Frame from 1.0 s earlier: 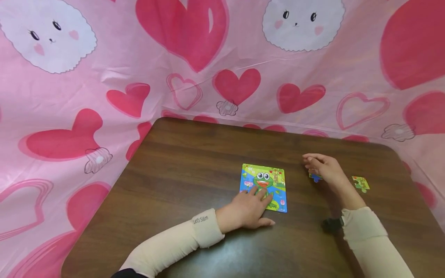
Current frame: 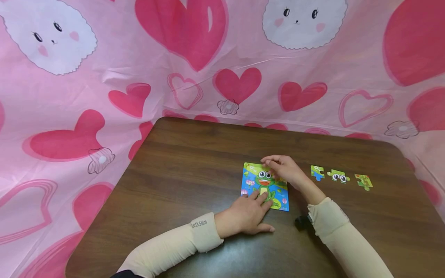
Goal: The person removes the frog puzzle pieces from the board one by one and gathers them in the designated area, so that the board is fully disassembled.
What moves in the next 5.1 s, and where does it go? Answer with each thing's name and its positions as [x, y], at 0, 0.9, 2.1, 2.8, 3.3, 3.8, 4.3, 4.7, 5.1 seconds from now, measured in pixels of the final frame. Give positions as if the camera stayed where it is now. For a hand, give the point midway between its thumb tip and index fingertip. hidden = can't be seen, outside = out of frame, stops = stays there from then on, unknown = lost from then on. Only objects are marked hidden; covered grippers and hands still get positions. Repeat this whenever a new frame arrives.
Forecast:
blue puzzle piece with pink lotus: [250, 182] [250, 182] [250, 182] [250, 181] [252, 179] [261, 176] [280, 173] [299, 176] [316, 184]
right hand: [265, 163] [256, 171] [256, 172] [255, 176] [256, 178] [263, 171] [282, 167] [300, 171] [319, 178]

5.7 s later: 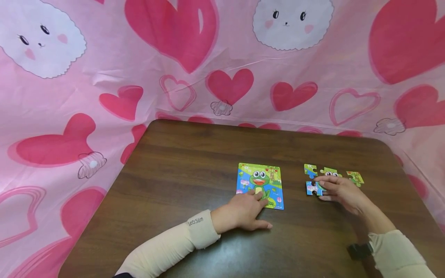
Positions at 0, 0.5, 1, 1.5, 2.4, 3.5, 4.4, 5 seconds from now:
right hand: [317, 183] [318, 183] [322, 183] [326, 182] [301, 166] [265, 169] [259, 172] [258, 174]

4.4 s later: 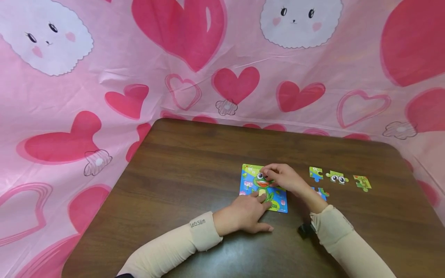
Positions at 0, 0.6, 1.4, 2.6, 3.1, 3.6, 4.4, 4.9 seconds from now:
frog mouth and belly puzzle piece: [262, 185] [263, 185] [264, 184] [265, 180] [287, 168] [316, 169] [351, 181] [351, 188]
right hand: [263, 173] [263, 175] [263, 179] [264, 174] [286, 160] [315, 160] [350, 171] [350, 179]

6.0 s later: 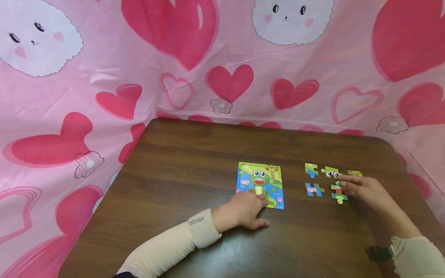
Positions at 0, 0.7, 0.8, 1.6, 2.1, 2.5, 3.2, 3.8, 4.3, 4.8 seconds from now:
right hand: [341, 182] [344, 182] [344, 182] [316, 164] [295, 162] [283, 162] [273, 166] [272, 169] stops

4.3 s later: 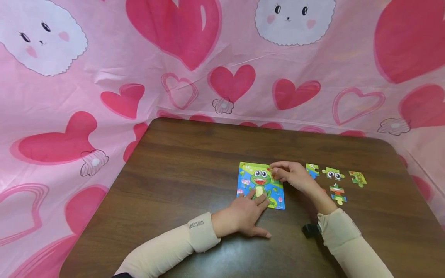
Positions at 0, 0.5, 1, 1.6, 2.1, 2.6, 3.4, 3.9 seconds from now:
green and blue pond puzzle piece: [275, 184] [275, 184] [275, 184] [275, 182] [276, 181] [276, 180] [286, 171] [310, 172]
right hand: [273, 169] [272, 171] [272, 175] [273, 178] [273, 179] [274, 180] [288, 166] [312, 165]

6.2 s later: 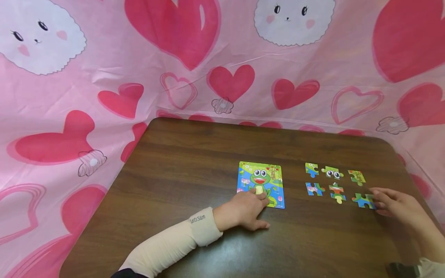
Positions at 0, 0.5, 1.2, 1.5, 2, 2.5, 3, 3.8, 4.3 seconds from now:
left hand: [271, 217] [271, 215] [261, 186] [251, 181] unknown
right hand: [375, 193] [378, 191] [337, 169] [310, 163] [272, 170] [254, 178] [249, 179] stops

